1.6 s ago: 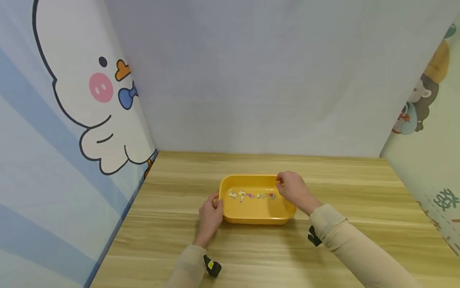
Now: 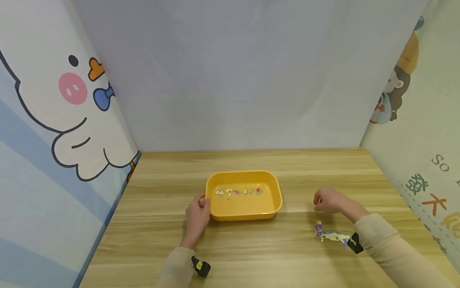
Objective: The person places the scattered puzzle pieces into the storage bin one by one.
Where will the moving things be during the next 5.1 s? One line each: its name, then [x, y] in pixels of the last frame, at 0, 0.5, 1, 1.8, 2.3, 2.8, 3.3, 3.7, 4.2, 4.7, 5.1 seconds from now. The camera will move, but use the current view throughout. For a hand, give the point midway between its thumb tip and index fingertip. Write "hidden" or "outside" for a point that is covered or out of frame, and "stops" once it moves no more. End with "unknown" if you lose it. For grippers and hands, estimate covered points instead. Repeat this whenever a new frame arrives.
small purple puzzle piece: [318, 230] [318, 230] [316, 226] [313, 221] [309, 216] [300, 210] [296, 197] [285, 190] [277, 187] [270, 184] [265, 184]
right hand: [307, 203] [310, 216] [308, 222] [301, 213] [297, 209] [291, 202] [286, 189] [279, 184] [272, 182] [263, 179] [259, 180]

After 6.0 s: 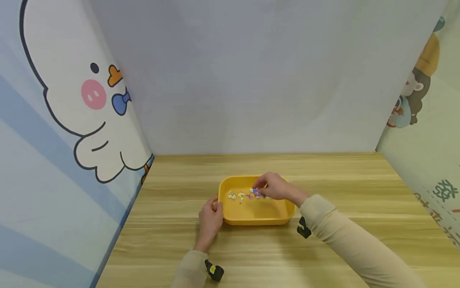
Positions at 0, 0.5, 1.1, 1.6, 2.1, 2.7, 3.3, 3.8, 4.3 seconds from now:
small purple puzzle piece: [257, 192] [248, 197] [241, 204] [238, 209] [238, 210] [238, 211] [238, 211] stops
right hand: [252, 188] [244, 192] [237, 199] [234, 206] [234, 207] [234, 207] [234, 207] [239, 202] [251, 202]

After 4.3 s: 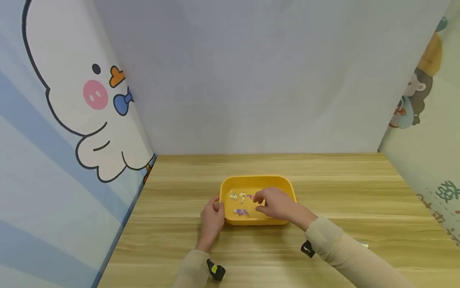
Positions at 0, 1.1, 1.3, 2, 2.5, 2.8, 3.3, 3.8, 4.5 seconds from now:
right hand: [251, 202] [305, 218] [324, 228] [342, 239] [344, 241] [345, 241] [345, 242] [345, 241] [344, 236]

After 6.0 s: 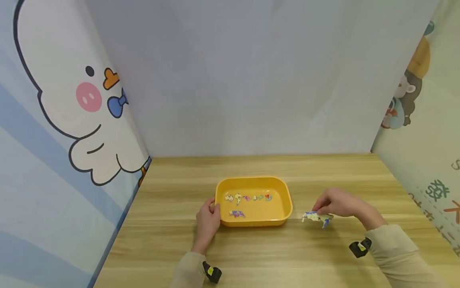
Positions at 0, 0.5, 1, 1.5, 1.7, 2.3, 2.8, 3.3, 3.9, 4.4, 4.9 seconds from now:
long cream and blue puzzle piece: [317, 218] [306, 210] [295, 207] [285, 204] [281, 202] [274, 204] [270, 207] [266, 209] [265, 210] stops
right hand: [307, 208] [296, 202] [286, 198] [278, 195] [274, 195] [267, 197] [263, 200] [260, 201] [258, 202] stops

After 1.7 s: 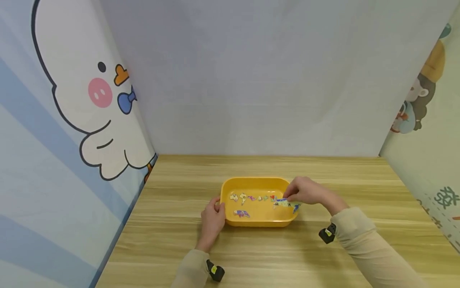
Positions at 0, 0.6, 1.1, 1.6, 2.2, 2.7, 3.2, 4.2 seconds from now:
long cream and blue puzzle piece: [287, 203] [280, 205] [275, 208] [271, 209] [270, 210] stops
right hand: [280, 196] [272, 197] [268, 200] [265, 202] [263, 203] [264, 203] stops

